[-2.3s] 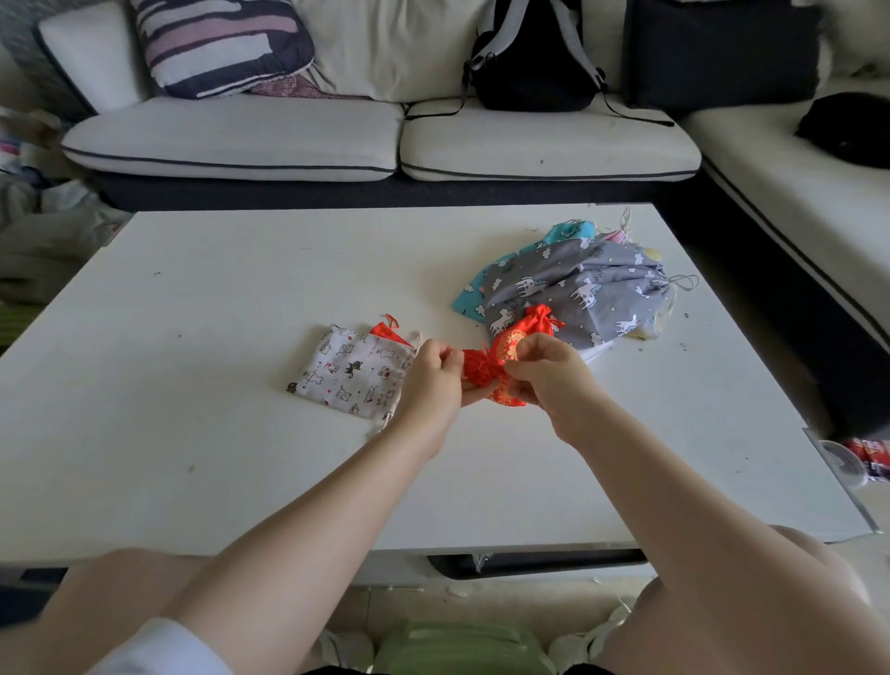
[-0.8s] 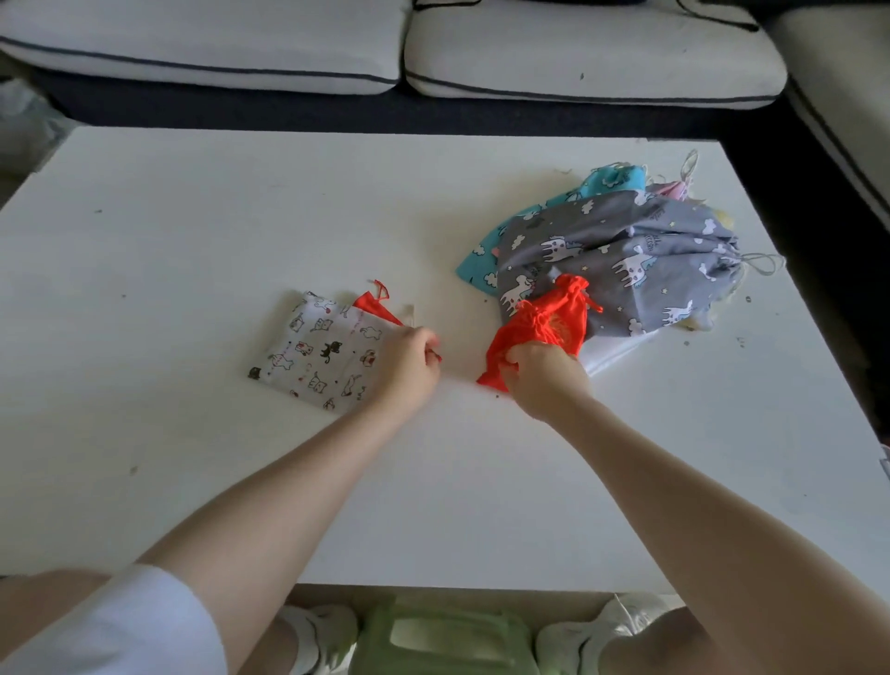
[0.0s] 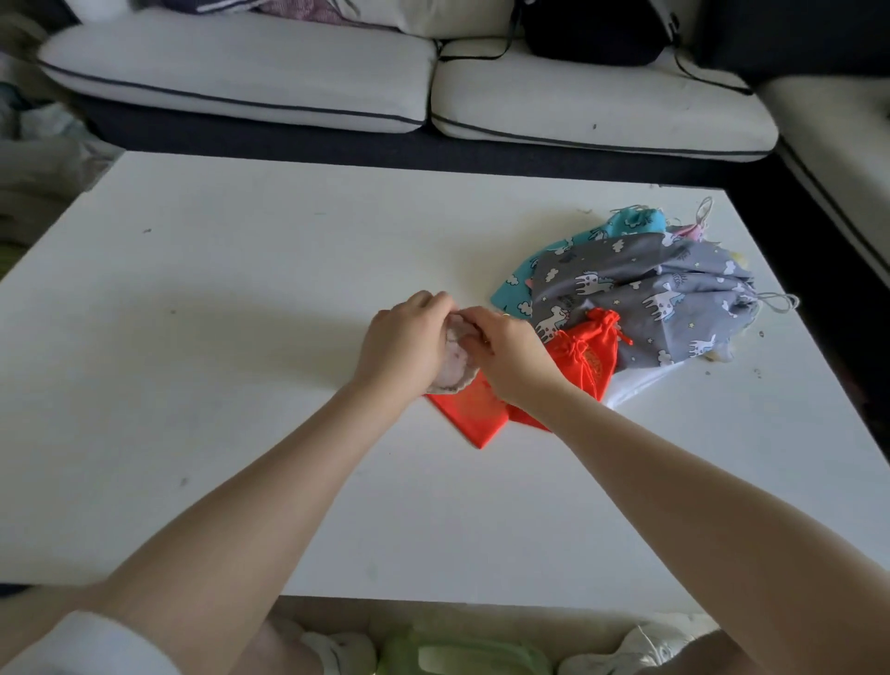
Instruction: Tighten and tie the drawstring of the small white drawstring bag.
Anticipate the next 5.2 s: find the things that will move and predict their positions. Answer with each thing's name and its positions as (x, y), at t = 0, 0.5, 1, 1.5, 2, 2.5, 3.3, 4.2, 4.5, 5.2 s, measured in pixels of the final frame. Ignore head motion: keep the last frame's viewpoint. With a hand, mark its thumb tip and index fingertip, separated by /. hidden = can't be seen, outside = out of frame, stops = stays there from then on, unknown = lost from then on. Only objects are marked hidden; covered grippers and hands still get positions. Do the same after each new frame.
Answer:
small white patterned drawstring bag: (453, 356) (524, 340) (550, 405) (566, 432) (601, 515) (550, 467) (585, 513) (550, 508) (517, 513) (570, 490)
left hand: (444, 313)/(446, 303) (477, 310)/(451, 351) (520, 325)/(489, 373) (410, 302)/(419, 337) (616, 310)/(573, 347) (544, 371)/(567, 411) (551, 364)/(566, 395) (554, 400)/(557, 403) (567, 428)/(585, 437) (518, 383)/(541, 410)
right hand: (464, 334)/(455, 315) (579, 275)/(570, 283) (607, 355)/(643, 405) (742, 324)/(765, 380) (568, 344)/(579, 385) (642, 307)/(602, 319) (566, 433)/(544, 418) (560, 376)/(556, 424) (568, 392)/(564, 396) (619, 408)/(613, 392)

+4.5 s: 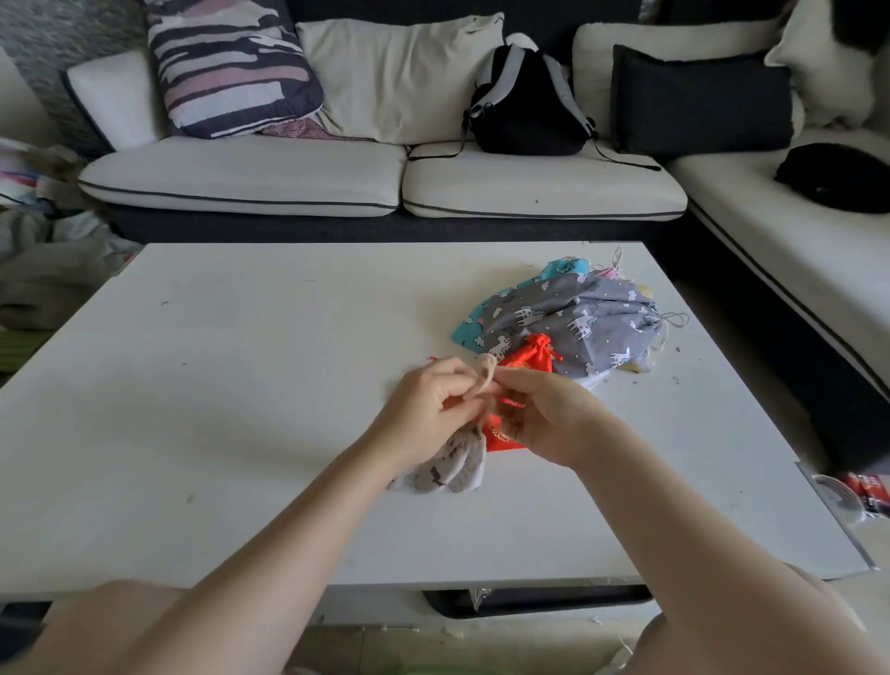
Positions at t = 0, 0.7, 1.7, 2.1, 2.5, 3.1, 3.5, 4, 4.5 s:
small white patterned drawstring bag: (451, 463) (489, 445) (489, 468) (525, 486) (512, 496) (480, 455) (478, 455) (454, 463) (469, 439)
left hand: (483, 399)/(495, 403) (444, 368)/(456, 380) (502, 398)/(512, 405) (490, 413)/(492, 427) (499, 425)/(499, 452) (466, 414)/(469, 420) (479, 377)/(475, 373) (492, 368)/(486, 374) (488, 363)/(470, 380)
right hand: (484, 375)/(479, 377) (531, 393)/(519, 376) (475, 374)/(477, 378) (496, 378)/(476, 374) (478, 402)/(476, 384) (480, 415)/(474, 402) (488, 397)/(491, 405) (492, 376)/(491, 379) (491, 371)/(495, 371)

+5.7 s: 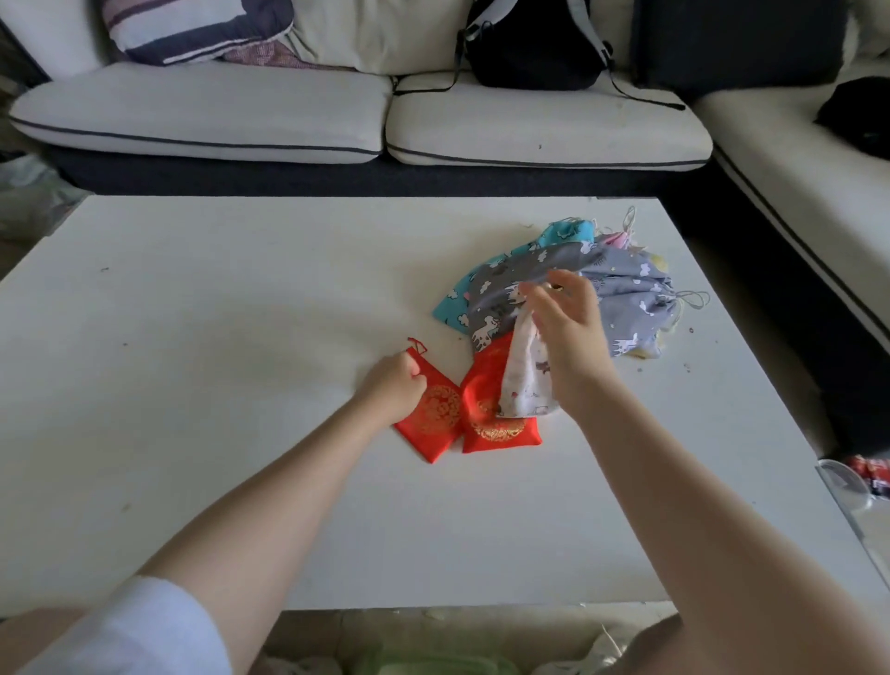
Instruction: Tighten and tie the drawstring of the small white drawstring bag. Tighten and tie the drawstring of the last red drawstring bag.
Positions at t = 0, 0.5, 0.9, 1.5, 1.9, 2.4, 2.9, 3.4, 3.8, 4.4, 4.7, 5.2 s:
small white patterned drawstring bag: (528, 365) (542, 514) stops
red drawstring bag with gold emblem: (431, 409) (428, 412) (413, 402) (411, 450) (415, 441) (389, 517) (443, 489) (459, 478) (452, 515) (430, 480) (431, 479) (421, 481)
left hand: (416, 376)/(413, 395) (390, 390)/(382, 397) (440, 365)/(429, 361) (412, 368)/(392, 362) (343, 336)/(343, 366) (394, 310)/(400, 340) (470, 377)/(473, 391) (450, 360)/(442, 383) (481, 416)/(445, 443) (429, 388)/(429, 425) (440, 392)/(449, 424) (444, 395)/(455, 407)
right hand: (528, 293)/(538, 278) (481, 357)/(461, 354) (452, 320)/(434, 351) (486, 317)/(469, 330) (550, 323)/(549, 331) (415, 393)/(417, 418) (468, 339)/(459, 364) (509, 335)/(505, 376) (458, 305)/(447, 357) (449, 402)/(433, 397) (450, 386)/(449, 387) (444, 382)/(452, 416)

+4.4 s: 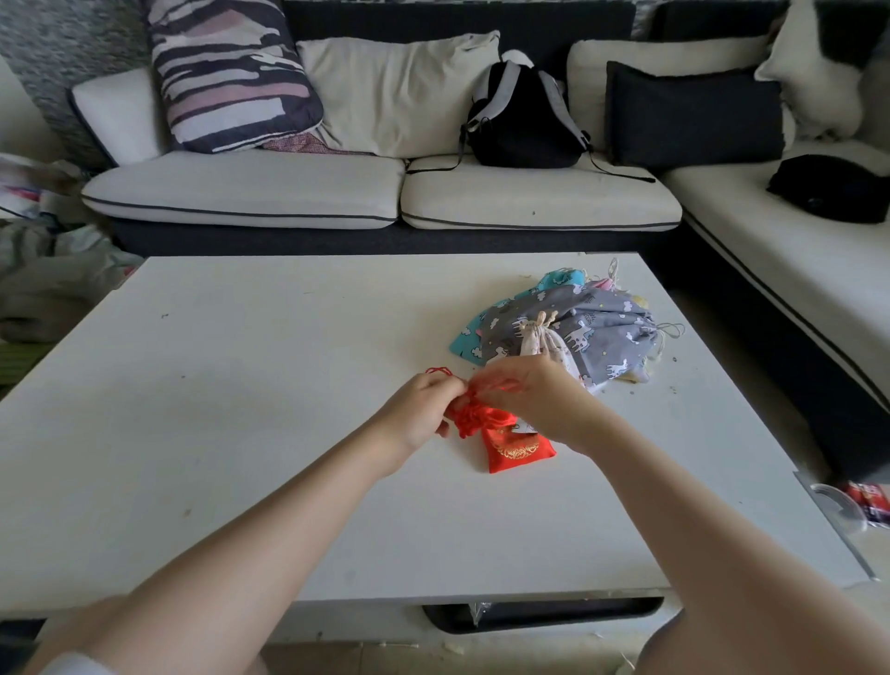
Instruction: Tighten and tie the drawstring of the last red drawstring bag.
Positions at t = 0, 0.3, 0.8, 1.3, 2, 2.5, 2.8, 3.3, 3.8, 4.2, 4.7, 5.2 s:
red drawstring bag with gold emblem: (481, 413) (482, 415) (477, 411) (484, 412) (481, 386) (495, 390) (493, 398) (494, 401) (486, 399) (511, 429) (511, 444) (496, 435)
left hand: (462, 385)/(465, 409) (471, 388)/(480, 411) (475, 390)/(483, 401) (473, 405)/(468, 424) (487, 383)/(478, 390) (487, 365)/(486, 370) (484, 379)/(491, 384) (487, 379)/(485, 383) (465, 373)/(477, 374) (458, 368)/(464, 376) (468, 411)/(461, 432) (494, 395)/(513, 405)
right hand: (478, 395)/(466, 391) (479, 382)/(477, 385) (476, 376)/(483, 402) (493, 416)/(480, 409) (492, 402)/(485, 390) (507, 377)/(503, 380) (513, 370)/(508, 378) (504, 383)/(504, 387) (530, 356)/(538, 384) (544, 360)/(542, 375) (519, 414)/(518, 421) (508, 392)/(516, 429)

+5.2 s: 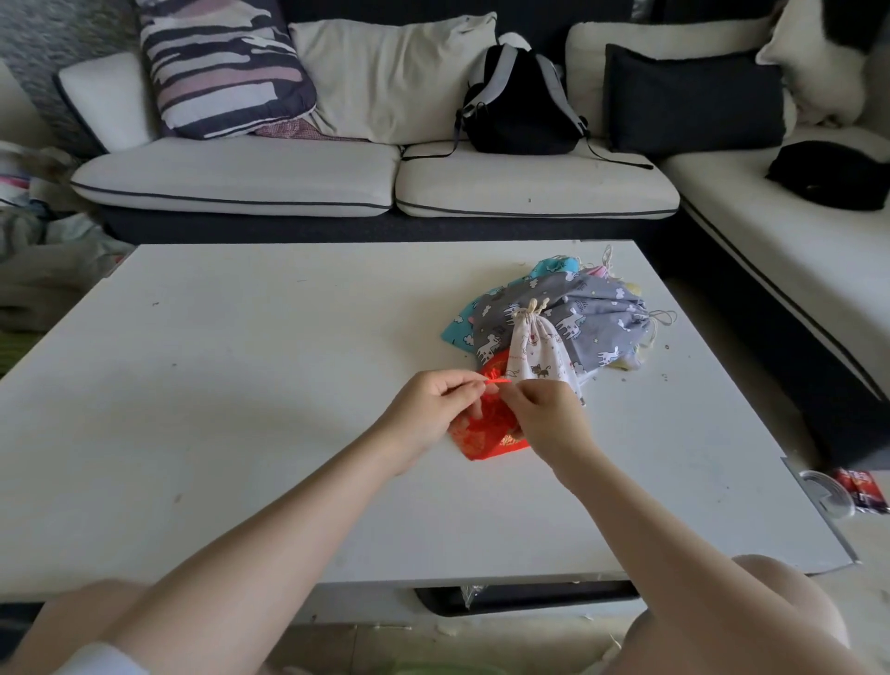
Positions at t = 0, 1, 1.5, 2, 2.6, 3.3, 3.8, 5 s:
red drawstring bag with gold emblem: (483, 422) (503, 338) (499, 400) (488, 400) (477, 381) (479, 344) (481, 375) (526, 430)
left hand: (480, 381)/(498, 391) (472, 353)/(480, 367) (488, 382)/(497, 392) (479, 376)/(492, 387) (469, 373)/(486, 391) (471, 367)/(478, 372) (492, 362)/(491, 355) (478, 360)/(479, 365)
right hand: (495, 379)/(503, 415) (515, 357)/(499, 343) (489, 363)/(472, 353) (489, 367)/(478, 364) (490, 369)/(483, 369) (491, 367)/(491, 379) (493, 364)/(483, 367) (527, 386)/(539, 376)

